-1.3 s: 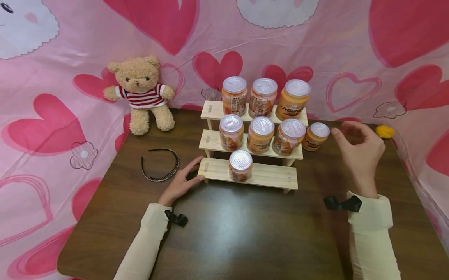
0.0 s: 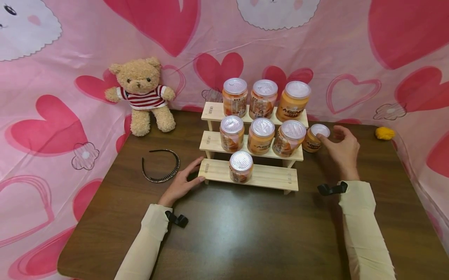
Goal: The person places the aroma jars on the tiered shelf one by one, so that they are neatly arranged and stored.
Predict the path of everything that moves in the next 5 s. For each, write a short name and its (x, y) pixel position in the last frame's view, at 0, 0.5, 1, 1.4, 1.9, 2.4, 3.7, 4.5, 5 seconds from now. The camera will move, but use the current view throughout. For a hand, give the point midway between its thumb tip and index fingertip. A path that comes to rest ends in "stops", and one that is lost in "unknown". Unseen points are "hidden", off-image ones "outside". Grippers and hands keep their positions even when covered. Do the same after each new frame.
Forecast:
orange aroma jar with silver lid: (316, 138) (316, 138) (317, 139) (324, 141) (334, 140) (342, 141) (319, 157) (285, 166) (277, 170)
right hand: (330, 129) (322, 131) (322, 132) (330, 133) (343, 132) (352, 133) (328, 150) (289, 160) (280, 166)

